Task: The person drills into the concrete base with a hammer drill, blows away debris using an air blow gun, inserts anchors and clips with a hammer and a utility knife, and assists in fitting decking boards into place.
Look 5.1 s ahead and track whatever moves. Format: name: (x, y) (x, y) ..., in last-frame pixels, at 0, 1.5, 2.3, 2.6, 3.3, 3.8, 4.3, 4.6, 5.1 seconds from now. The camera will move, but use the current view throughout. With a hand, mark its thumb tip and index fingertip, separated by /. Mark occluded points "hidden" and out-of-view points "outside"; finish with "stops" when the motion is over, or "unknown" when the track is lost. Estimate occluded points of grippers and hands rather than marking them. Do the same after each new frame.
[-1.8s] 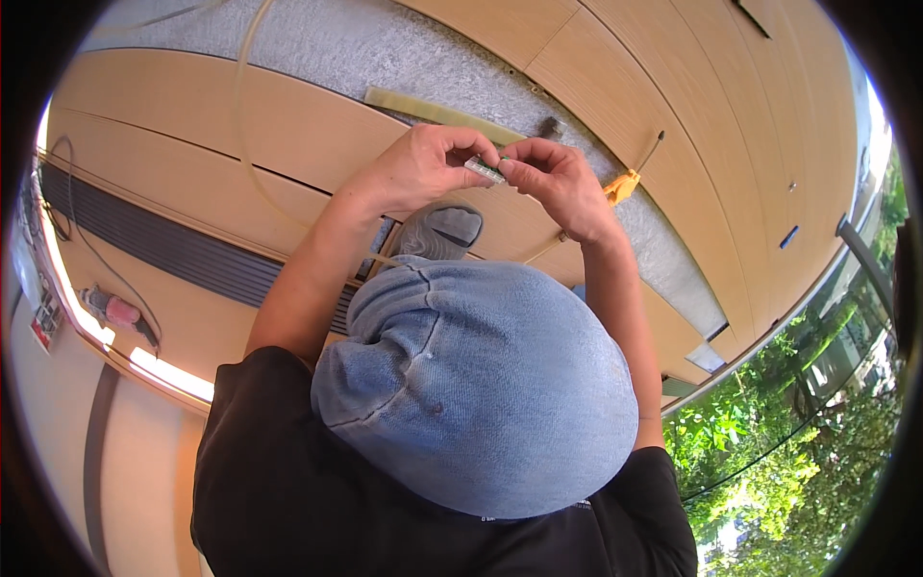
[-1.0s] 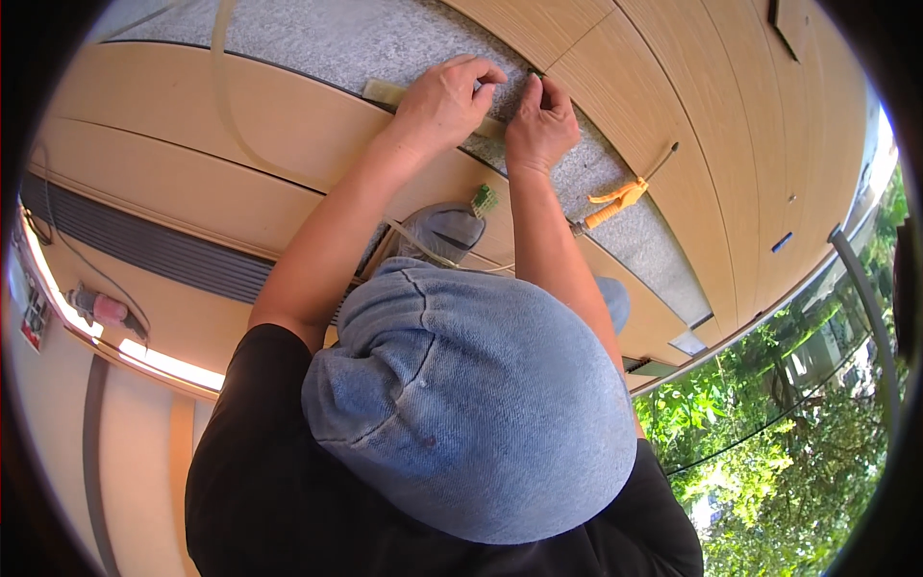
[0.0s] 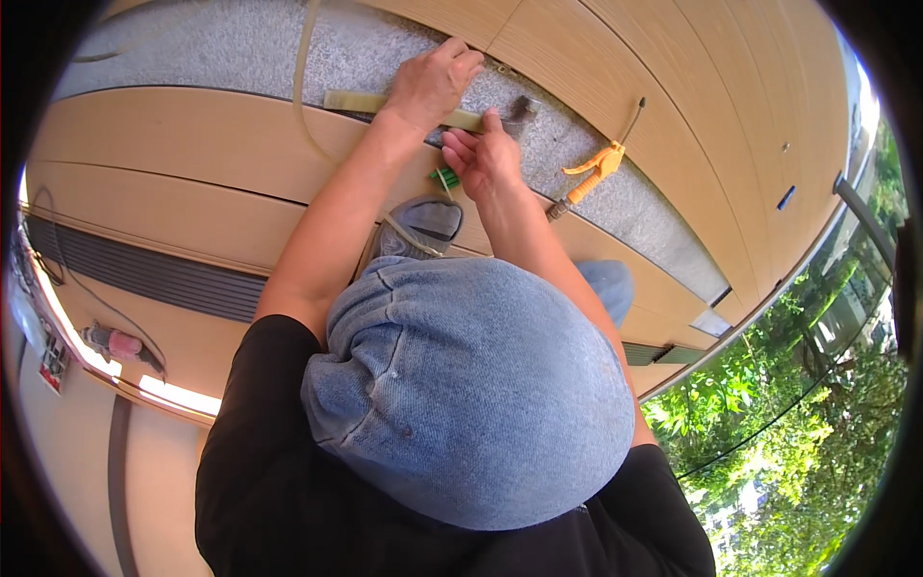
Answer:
claw hammer with yellowish handle: (461, 120) (600, 216) (551, 77) (526, 62) (541, 73) (544, 73) (567, 83) (595, 92) (604, 189)
left hand: (481, 75)/(477, 63) (466, 60)/(469, 51) (472, 61)/(464, 60) (474, 58)/(464, 60) (469, 62)/(461, 63) (471, 62)/(461, 62) (467, 67)/(457, 67) (468, 63)/(458, 66) (458, 65)/(454, 61)
right hand: (494, 109)/(469, 123) (561, 186)/(564, 192) (572, 59)/(556, 103) (560, 66)/(546, 89) (582, 80)/(562, 103) (570, 72)/(558, 104) (560, 88)/(543, 106) (549, 81)/(537, 101) (544, 148)/(543, 164)

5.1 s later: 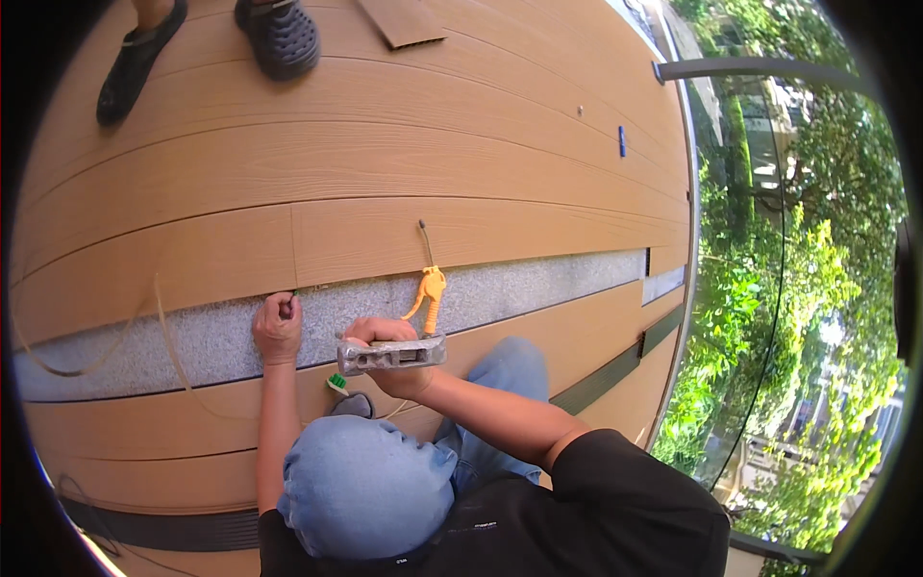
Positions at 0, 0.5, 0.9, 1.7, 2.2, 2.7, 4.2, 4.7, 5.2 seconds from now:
claw hammer with yellowish handle: (378, 351) (457, 314) (368, 299) (346, 304) (345, 304) (352, 309) (346, 307) (347, 310) (351, 314)
left hand: (293, 299)/(287, 300) (300, 300)/(293, 280) (253, 347)/(246, 339) (248, 251)/(245, 249) stops
right hand: (349, 341)/(358, 348) (435, 327)/(438, 344) (394, 353)/(385, 337) (373, 336)/(370, 316) (375, 331)/(370, 314) (384, 337)/(377, 317) stops

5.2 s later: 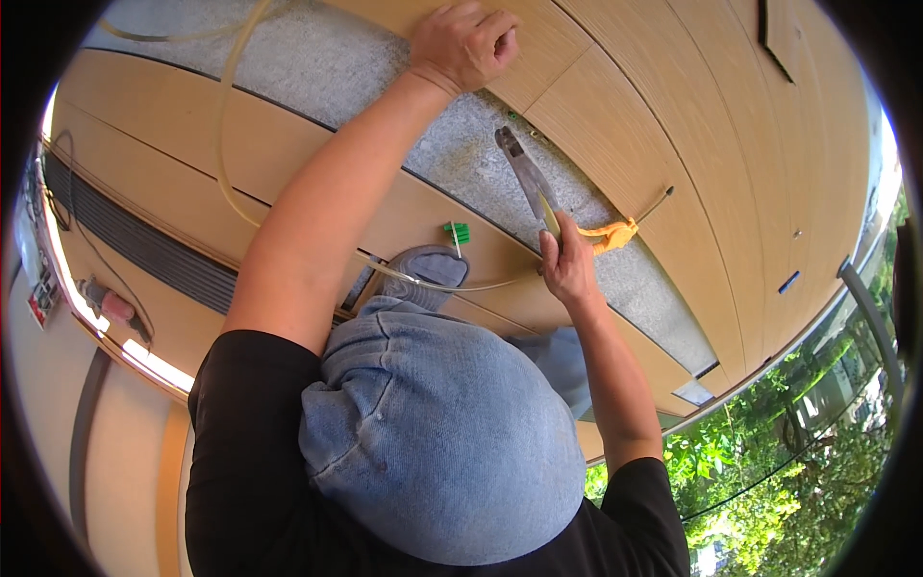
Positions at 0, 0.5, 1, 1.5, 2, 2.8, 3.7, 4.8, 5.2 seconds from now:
claw hammer with yellowish handle: (534, 185) (537, 170) (539, 172) (533, 175) (528, 183) (533, 173) (599, 381) (601, 427) (615, 408)
left hand: (508, 32)/(507, 27) (507, 35)/(507, 30) (508, 31)/(509, 26) (508, 33)/(509, 26) (506, 33)/(508, 27) (508, 34)/(508, 28) (499, 26)/(503, 16) (415, 150)/(416, 130) (311, 204)/(308, 183)
right hand: (541, 233)/(550, 210) (542, 226)/(552, 203) (544, 226)/(556, 202) (540, 227)/(554, 202) (540, 234)/(550, 210) (541, 225)/(552, 203) (576, 399)/(590, 386) (568, 411)/(570, 396) (582, 400)/(586, 389)

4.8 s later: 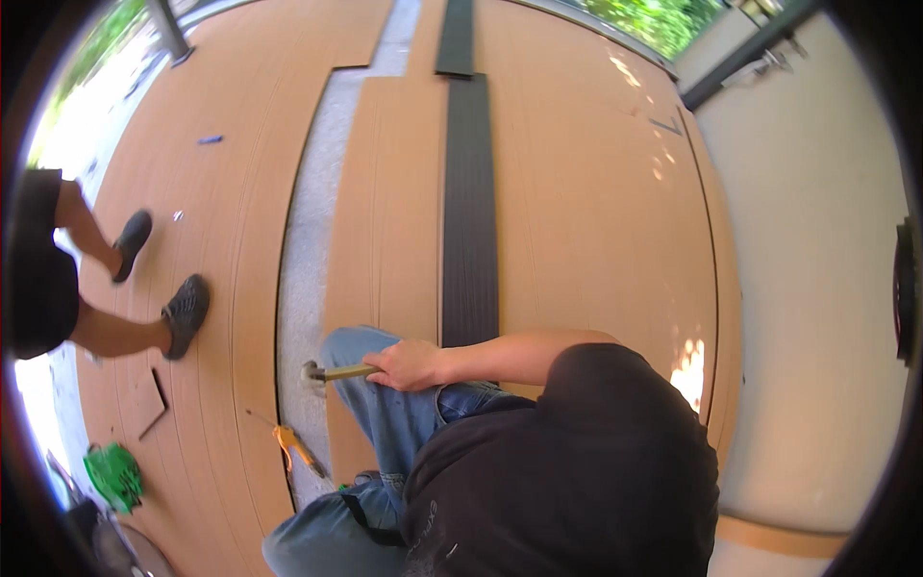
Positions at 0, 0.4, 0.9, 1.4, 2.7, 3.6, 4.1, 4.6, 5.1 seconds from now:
claw hammer with yellowish handle: (342, 372) (359, 304) (399, 237) stops
L-shaped metal try square: (669, 127) (669, 127) (669, 127) (669, 127) (669, 127) (659, 152) (652, 167) (645, 170) (257, 450)
left hand: (337, 496)/(333, 495) (380, 534)/(377, 534) (347, 547)/(343, 546) (190, 470)/(185, 462) (554, 159)/(541, 137) (550, 153)/(544, 131) (553, 154)/(545, 133) (575, 165)/(560, 158) (197, 457)/(201, 430)
right hand: (375, 377)/(378, 363) (393, 317)/(395, 302) (415, 261)/(421, 246) (533, 237)/(553, 227) (652, 132)/(662, 129) (659, 136)/(665, 145) (665, 200)/(658, 203) (646, 196)/(640, 199) (327, 432)/(324, 431)

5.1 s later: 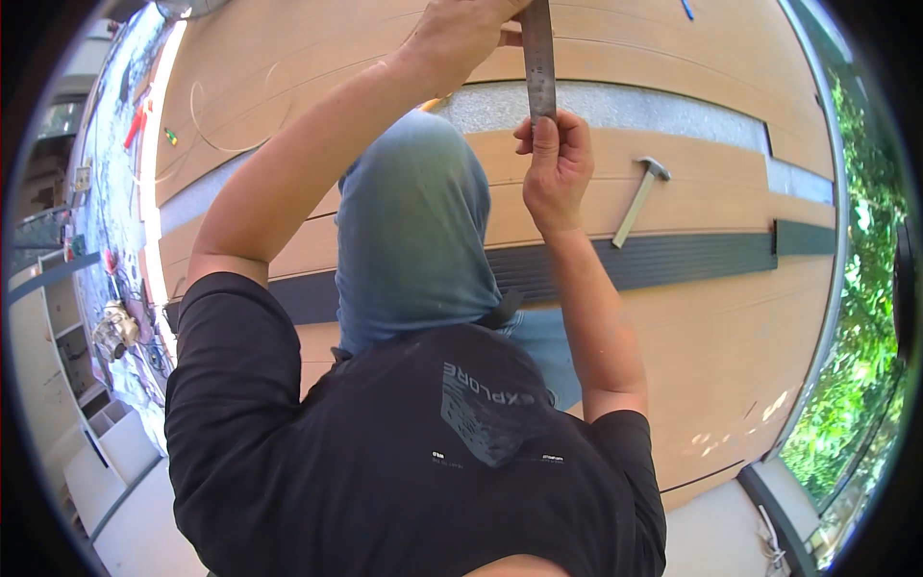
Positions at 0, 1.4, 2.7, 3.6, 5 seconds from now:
claw hammer with yellowish handle: (639, 196) (583, 90) (384, 91) (387, 84) (377, 86)
L-shaped metal try square: (539, 50) (352, 97) hidden hidden (355, 104)
left hand: outside (348, 111)/(346, 108) (348, 108)/(349, 107) stops
right hand: (548, 123)/(538, 121) (578, 122)/(579, 124) (408, 110)/(405, 96) (406, 111)/(405, 99) (398, 106)/(399, 97)

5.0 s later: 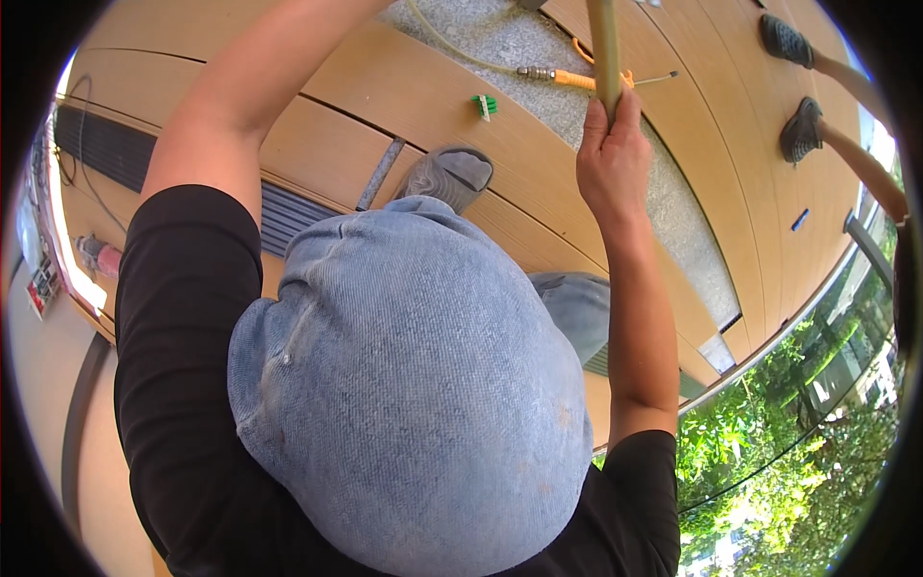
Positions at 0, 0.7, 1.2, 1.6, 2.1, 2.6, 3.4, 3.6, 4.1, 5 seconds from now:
claw hammer with yellowish handle: (604, 43) (606, 37) (601, 35) (670, 105) (607, 220) (590, 215) (591, 215) (593, 218) (590, 212) (640, 238)
bunch of green plastic anchors: (486, 107) (486, 107) (486, 107) (486, 107) (486, 107) (486, 107) (466, 104) (393, 78) (304, 89) (294, 147)
L-shaped metal try square: (531, 4) (542, 2) (528, 0) outside outside (240, 99) (231, 106) stops
left hand: outside outside outside outside (317, 1)/(306, 18) (243, 113)/(227, 109) (459, 117)/(477, 95) (403, 84)/(396, 70) (299, 60)/(307, 83) outside
right hand: (594, 105)/(604, 89) (595, 101)/(605, 90) (591, 106)/(602, 89) (625, 168)/(644, 150) (602, 239)/(614, 228) (586, 230)/(599, 215) (607, 218)/(616, 209) (612, 219)/(619, 210) (588, 219)/(598, 207) (682, 215)/(694, 198)

